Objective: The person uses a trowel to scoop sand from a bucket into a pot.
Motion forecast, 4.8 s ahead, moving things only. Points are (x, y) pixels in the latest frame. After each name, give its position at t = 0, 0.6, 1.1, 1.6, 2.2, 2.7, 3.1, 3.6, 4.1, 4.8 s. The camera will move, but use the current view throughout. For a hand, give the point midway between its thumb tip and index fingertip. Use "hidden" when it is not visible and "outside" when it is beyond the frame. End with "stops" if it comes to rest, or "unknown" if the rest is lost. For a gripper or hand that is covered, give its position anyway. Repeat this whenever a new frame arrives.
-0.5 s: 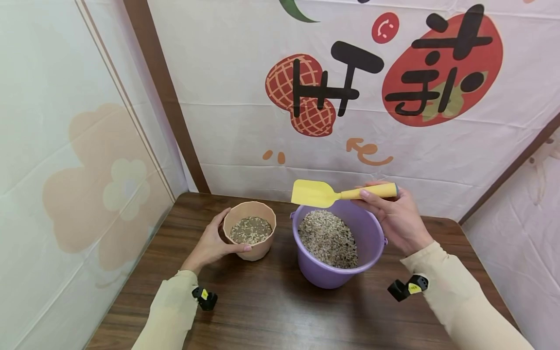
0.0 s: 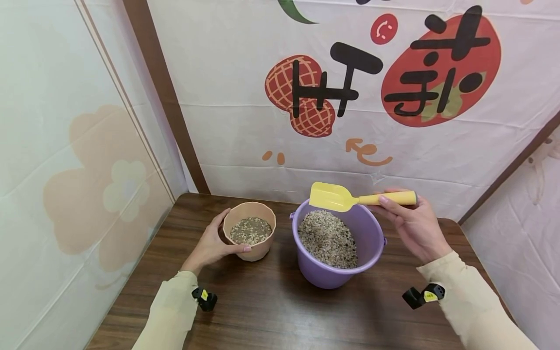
yellow plastic trowel: (356, 200) (379, 210) (383, 216) (384, 217) (387, 220) (385, 220) (383, 222) (372, 225) (365, 228) (353, 227)
left hand: (228, 227) (228, 227) (232, 221) (262, 215) (289, 225) (294, 228) stops
right hand: (371, 196) (394, 207) (398, 212) (399, 215) (403, 218) (400, 217) (394, 217) (377, 217) (364, 219) (352, 218)

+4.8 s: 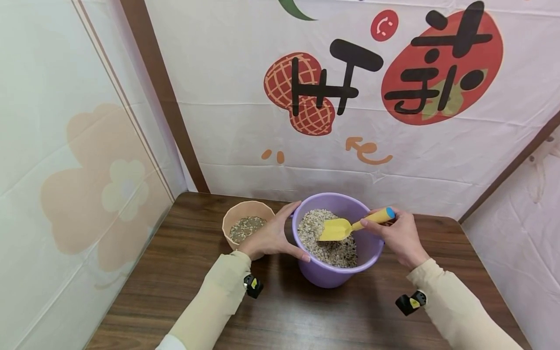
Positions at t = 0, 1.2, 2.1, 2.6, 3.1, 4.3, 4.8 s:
yellow plastic trowel: (353, 227) (346, 219) (370, 215) (374, 217) stops
right hand: (352, 217) (352, 212) (383, 211) stops

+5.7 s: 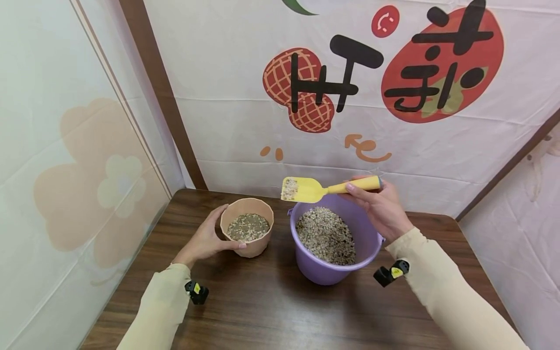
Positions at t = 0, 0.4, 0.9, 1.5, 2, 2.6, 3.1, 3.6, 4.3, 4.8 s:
yellow plastic trowel: (326, 191) (304, 186) (285, 188) (268, 194) (264, 198) (265, 200) (271, 197) (279, 193) (286, 190) (304, 185)
right hand: (337, 182) (312, 176) (290, 177) (271, 182) (264, 186) (262, 189) (267, 186) (274, 182) (287, 179) (311, 175)

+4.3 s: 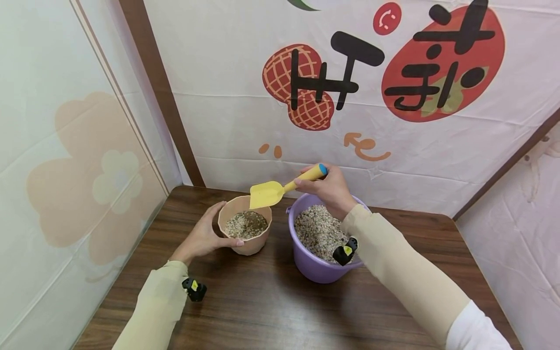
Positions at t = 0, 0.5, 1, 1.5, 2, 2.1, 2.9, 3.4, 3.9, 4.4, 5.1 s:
yellow plastic trowel: (285, 189) (303, 184) (330, 187) (348, 194) (364, 209) (365, 212) (369, 221) (368, 222) (365, 221) (367, 224) (362, 228)
right hand: (287, 177) (310, 173) (340, 179) (362, 189) (376, 206) (377, 209) (381, 218) (379, 217) (376, 217) (377, 218) (364, 219)

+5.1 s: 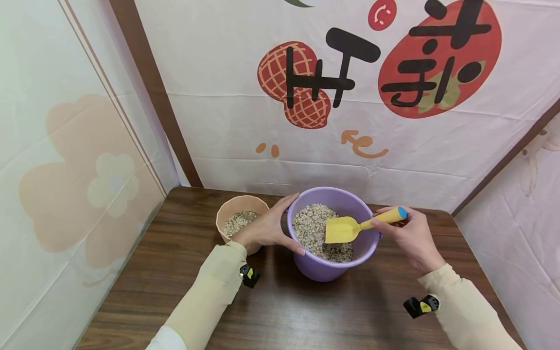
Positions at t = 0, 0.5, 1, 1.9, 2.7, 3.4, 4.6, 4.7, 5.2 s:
yellow plastic trowel: (361, 227) (350, 227) (340, 222) (337, 219) (358, 212) (362, 213) (364, 210) (363, 207) (333, 191)
right hand: (362, 217) (349, 217) (341, 213) (343, 211) (370, 208) (374, 210) (376, 206) (375, 204) (345, 184)

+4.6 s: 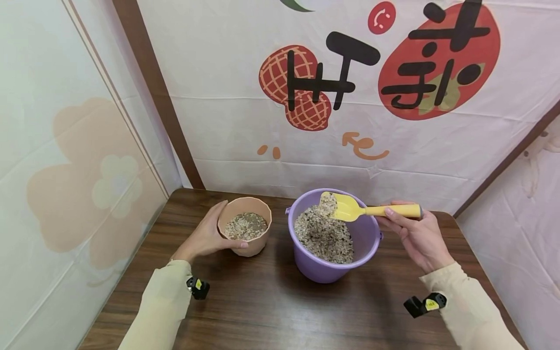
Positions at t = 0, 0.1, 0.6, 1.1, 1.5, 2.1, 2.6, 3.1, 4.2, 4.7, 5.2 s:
yellow plastic trowel: (364, 211) (363, 208) (333, 192) (299, 187) (284, 190) (277, 194) (281, 194) (288, 194) (298, 198) (311, 196) (338, 202)
right hand: (377, 207) (376, 205) (345, 185) (308, 177) (288, 180) (276, 185) (278, 184) (283, 185) (298, 189) (319, 187) (350, 195)

